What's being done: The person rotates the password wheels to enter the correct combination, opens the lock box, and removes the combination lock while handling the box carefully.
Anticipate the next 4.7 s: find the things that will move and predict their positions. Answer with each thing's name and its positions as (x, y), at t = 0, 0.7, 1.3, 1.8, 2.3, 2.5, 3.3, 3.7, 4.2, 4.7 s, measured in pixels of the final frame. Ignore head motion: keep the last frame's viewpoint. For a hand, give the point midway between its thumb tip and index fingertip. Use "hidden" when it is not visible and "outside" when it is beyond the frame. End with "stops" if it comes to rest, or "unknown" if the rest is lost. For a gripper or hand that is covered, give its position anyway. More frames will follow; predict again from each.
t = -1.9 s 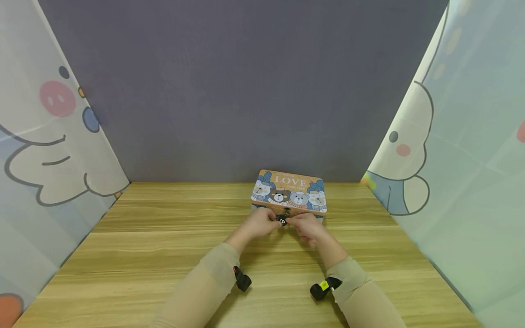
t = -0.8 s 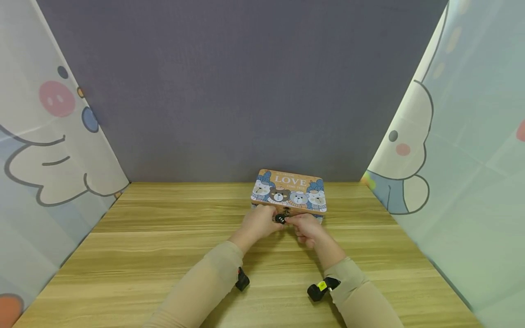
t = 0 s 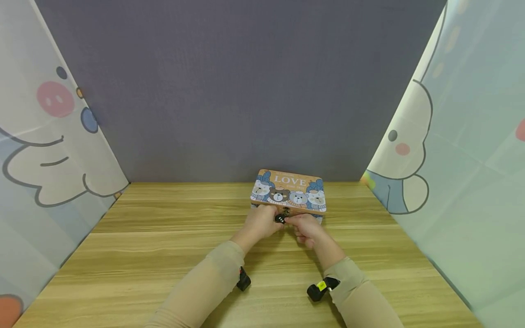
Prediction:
left hand: (279, 228) (279, 229) (279, 228) (282, 228) (284, 229) (286, 229) (286, 216) (284, 214) (282, 217) (280, 224)

